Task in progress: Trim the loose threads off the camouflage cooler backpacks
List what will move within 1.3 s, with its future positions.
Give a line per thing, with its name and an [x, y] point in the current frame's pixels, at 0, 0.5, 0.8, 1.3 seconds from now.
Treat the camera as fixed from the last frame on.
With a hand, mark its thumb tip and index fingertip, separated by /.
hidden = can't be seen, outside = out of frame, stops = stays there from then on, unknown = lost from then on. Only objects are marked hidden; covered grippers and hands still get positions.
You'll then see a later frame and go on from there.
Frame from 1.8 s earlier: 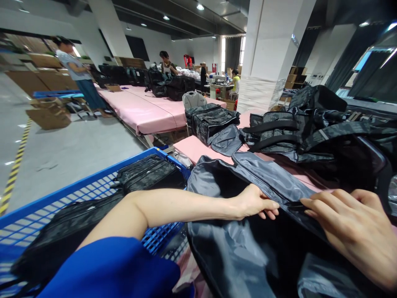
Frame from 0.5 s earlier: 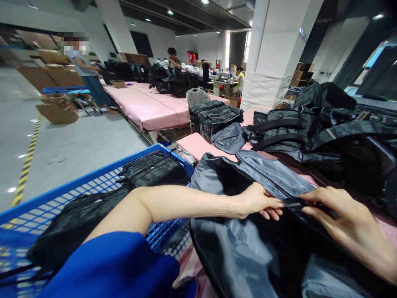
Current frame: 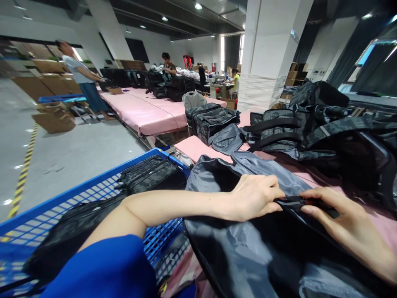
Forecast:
camouflage cooler backpack: [264, 236] [267, 243] stops
black thread snips: [299, 202] [323, 221] [314, 222] [309, 221]
left hand: [281, 207]/[283, 198] [287, 216]/[285, 220] [283, 211]/[286, 213] [281, 212]/[286, 215]
right hand: [305, 206]/[301, 196] [332, 229]/[326, 217] [327, 230]/[318, 220] [324, 227]/[314, 219]

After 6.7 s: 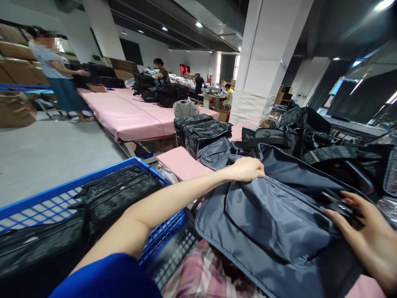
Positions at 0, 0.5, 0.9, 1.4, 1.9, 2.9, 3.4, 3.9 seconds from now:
camouflage cooler backpack: [285, 222] [282, 220] [284, 221] [284, 222] [283, 221] [283, 216] [292, 223] [294, 212]
black thread snips: [341, 207] [293, 198] [295, 199] [294, 199] [288, 195] [333, 209] [359, 217] outside
left hand: [261, 174]/[261, 178] [269, 181]/[266, 183] [269, 180]/[264, 184] [269, 181]/[265, 184] [268, 180]/[266, 184] [220, 172]/[231, 168] [226, 200]/[241, 205] [261, 143]/[260, 142]
right hand: [322, 209]/[333, 193] [294, 200]/[297, 196] [295, 201]/[298, 197] [295, 201]/[297, 196] [288, 197]/[288, 193] unknown

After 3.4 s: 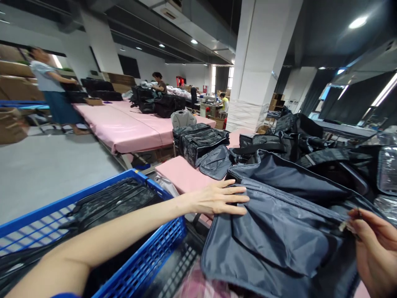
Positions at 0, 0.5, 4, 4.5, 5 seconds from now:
camouflage cooler backpack: [295, 228] [296, 216] [274, 188] [280, 194] [292, 232]
black thread snips: [357, 217] outside hidden hidden outside
left hand: [229, 209]/[244, 212] [259, 150]/[258, 150] [250, 197]/[259, 189] [272, 161]/[268, 168] [272, 162]/[264, 171]
right hand: [357, 222]/[361, 212] outside unknown

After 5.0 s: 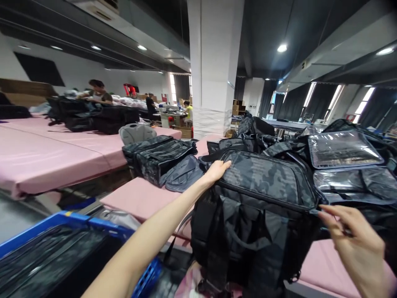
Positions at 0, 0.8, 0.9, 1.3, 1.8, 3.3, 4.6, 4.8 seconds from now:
camouflage cooler backpack: [256, 219] [253, 219] [252, 221] [251, 221] [254, 220] [264, 223] [263, 216] [260, 216]
black thread snips: [340, 223] [354, 228] [356, 228] [329, 227] [310, 214] [298, 245] [271, 238] [266, 237]
left hand: [231, 162]/[227, 171] [229, 168]/[225, 165] [230, 168]/[224, 162] [231, 171]/[232, 163] [232, 173]/[233, 170] [281, 245]/[285, 249] [237, 274]/[230, 272] [239, 247]/[233, 244]

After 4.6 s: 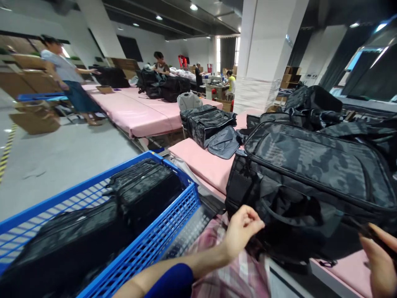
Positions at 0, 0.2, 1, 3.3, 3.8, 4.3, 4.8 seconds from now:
camouflage cooler backpack: [307, 195] [303, 193] [301, 191] hidden [277, 194] [270, 194] [269, 196]
black thread snips: [315, 214] [310, 211] [295, 202] hidden hidden hidden [274, 242]
left hand: [266, 228]/[260, 225] [274, 209]/[266, 206] [280, 209]/[273, 205] unknown

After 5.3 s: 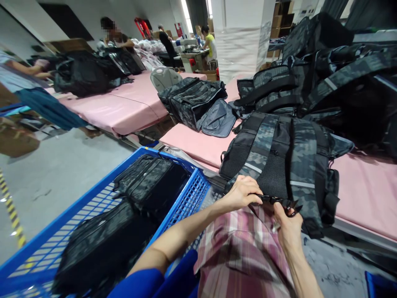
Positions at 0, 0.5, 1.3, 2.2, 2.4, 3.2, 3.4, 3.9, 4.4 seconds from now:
black thread snips: [290, 208] [279, 204] hidden [287, 213] [292, 214] [292, 217] [294, 216] [309, 221] [301, 223]
left hand: [264, 201]/[262, 199] [266, 207]/[263, 203] [272, 209]/[273, 206] [273, 215]/[272, 213] [272, 213]/[273, 205] [281, 208]/[281, 200] [282, 211]/[282, 202] [255, 213]/[259, 206] [254, 209]/[255, 207]
right hand: [275, 203]/[279, 212] [268, 205]/[272, 209] unknown

